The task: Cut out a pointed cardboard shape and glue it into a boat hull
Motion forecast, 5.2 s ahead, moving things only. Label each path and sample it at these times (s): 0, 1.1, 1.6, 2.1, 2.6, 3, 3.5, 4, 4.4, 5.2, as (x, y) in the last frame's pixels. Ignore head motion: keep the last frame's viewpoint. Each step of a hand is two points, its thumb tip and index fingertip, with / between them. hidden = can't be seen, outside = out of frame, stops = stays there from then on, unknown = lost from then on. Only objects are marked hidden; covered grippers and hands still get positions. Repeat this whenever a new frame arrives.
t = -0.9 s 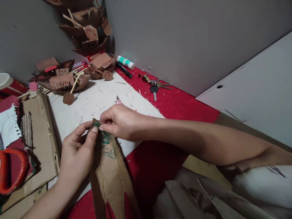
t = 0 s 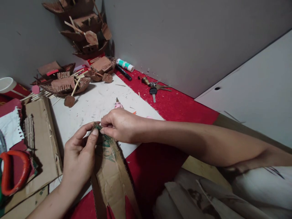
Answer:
pointed cardboard boat hull: (111, 174) (108, 174) (106, 174) (107, 171) (108, 173) (105, 171) (106, 174) stops
left hand: (100, 130)/(98, 125) (94, 127)/(95, 126) (92, 127)/(94, 122) (101, 135)/(106, 132) (101, 136)/(106, 137) (97, 133)/(99, 128) (96, 135)/(95, 139) (97, 134)/(97, 135) (95, 131)/(99, 130) (92, 126)/(99, 120)
right hand: (105, 131)/(110, 136) (101, 138)/(112, 138) (109, 137)/(117, 139) (108, 134)/(115, 140) (106, 135)/(112, 143) (100, 137)/(109, 139) (101, 129)/(110, 137) (99, 130)/(107, 138) (100, 131)/(107, 140) (98, 130)/(103, 139)

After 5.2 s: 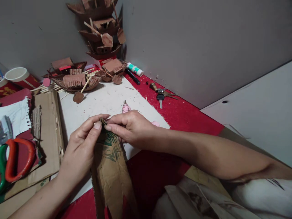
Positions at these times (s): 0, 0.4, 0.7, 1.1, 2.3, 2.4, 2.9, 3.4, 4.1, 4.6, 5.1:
pointed cardboard boat hull: (112, 172) (112, 172) (110, 172) (109, 174) (109, 177) (109, 176) (109, 177) (110, 178) (108, 177) (107, 169) (97, 150)
left hand: (104, 121)/(109, 117) (105, 122)/(109, 120) (104, 122)/(108, 121) (102, 123)/(107, 122) (99, 125)/(104, 123) (99, 125)/(104, 123) (97, 126)/(104, 125) (98, 126)/(104, 125) (99, 124)/(106, 121) (73, 113)/(87, 102) (91, 115)/(116, 125)
right hand: (107, 127)/(111, 137) (106, 128)/(113, 138) (104, 131)/(109, 138) (114, 137)/(126, 141) (114, 144)/(115, 148) (113, 144)/(115, 149) (111, 143)/(115, 150) (112, 145)/(117, 150) (112, 140)/(116, 145) (113, 134)/(123, 138) (111, 112)/(113, 111)

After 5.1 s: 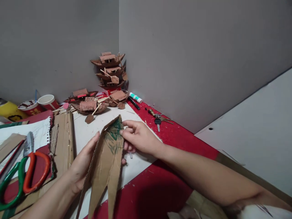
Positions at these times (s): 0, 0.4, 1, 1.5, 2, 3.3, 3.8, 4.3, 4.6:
pointed cardboard boat hull: (106, 164) (109, 171) (123, 176) (127, 180) (124, 176) stops
right hand: (119, 132)/(120, 132) (119, 132)/(117, 130) (121, 145)/(119, 145) (121, 149)/(124, 150) (116, 148)/(117, 147) (116, 145)/(116, 149) (117, 146)/(115, 150) (116, 146)/(118, 150) (114, 146)/(116, 150)

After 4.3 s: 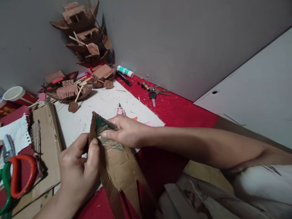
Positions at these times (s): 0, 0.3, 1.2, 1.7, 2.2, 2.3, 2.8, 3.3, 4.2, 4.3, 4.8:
pointed cardboard boat hull: (118, 167) (115, 168) (107, 181) (108, 184) (109, 184) (110, 184) (111, 182) (111, 185) (113, 183) (111, 181) (109, 175)
left hand: (96, 142)/(99, 148) (94, 139)/(93, 148) (87, 136)/(90, 132) (93, 137)/(96, 135) (93, 140)/(97, 137) (94, 140)/(97, 137) (96, 138)/(100, 135) (98, 141)/(105, 138) (101, 139)/(105, 147) (98, 137)/(103, 143) (90, 133)/(90, 121)
right hand: (102, 135)/(104, 139) (98, 137)/(101, 140) (92, 139)/(91, 133) (95, 133)/(89, 134) (98, 134)/(92, 137) (98, 134)/(93, 137) (98, 135)/(93, 138) (92, 135)/(90, 136) (96, 132)/(92, 134) (95, 132)/(89, 126) (101, 136)/(102, 144)

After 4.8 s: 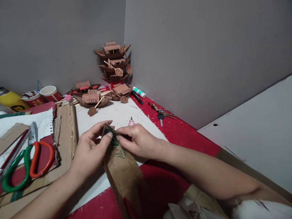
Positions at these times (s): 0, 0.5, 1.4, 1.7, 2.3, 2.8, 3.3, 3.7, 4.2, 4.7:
pointed cardboard boat hull: (123, 172) (124, 157) (110, 160) (114, 162) (117, 169) (115, 163) (115, 168) (123, 169) (123, 176) (127, 175)
left hand: (114, 132)/(113, 123) (102, 120)/(114, 121) (105, 127)/(131, 140) (104, 126)/(119, 129) (111, 138)/(116, 133) (108, 141)/(113, 139) (112, 140)/(114, 139) (113, 132)/(112, 126) (114, 135)/(114, 129) (115, 138)/(115, 131)
right hand: (119, 138)/(118, 145) (121, 125)/(120, 127) (118, 131)/(117, 128) (119, 132)/(119, 132) (117, 139)/(118, 140) (114, 143)/(113, 142) (116, 142)/(113, 141) (114, 140)/(113, 139) (118, 132)/(114, 133) (119, 133)/(118, 137)

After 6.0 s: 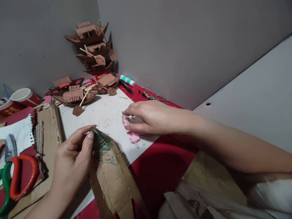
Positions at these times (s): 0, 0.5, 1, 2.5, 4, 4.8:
pointed cardboard boat hull: (113, 176) (110, 175) (109, 171) (110, 171) (109, 172) (111, 170)
pink hot glue gun: (131, 130) (136, 132) hidden (123, 137) (116, 115) (116, 115)
left hand: (95, 135)/(96, 129) (96, 135)/(95, 131) (96, 135)/(95, 134) (98, 134)/(97, 135) (99, 136)/(99, 137) (102, 137)/(101, 136)
right hand: (126, 128)/(127, 124) (148, 134)/(143, 131) unknown

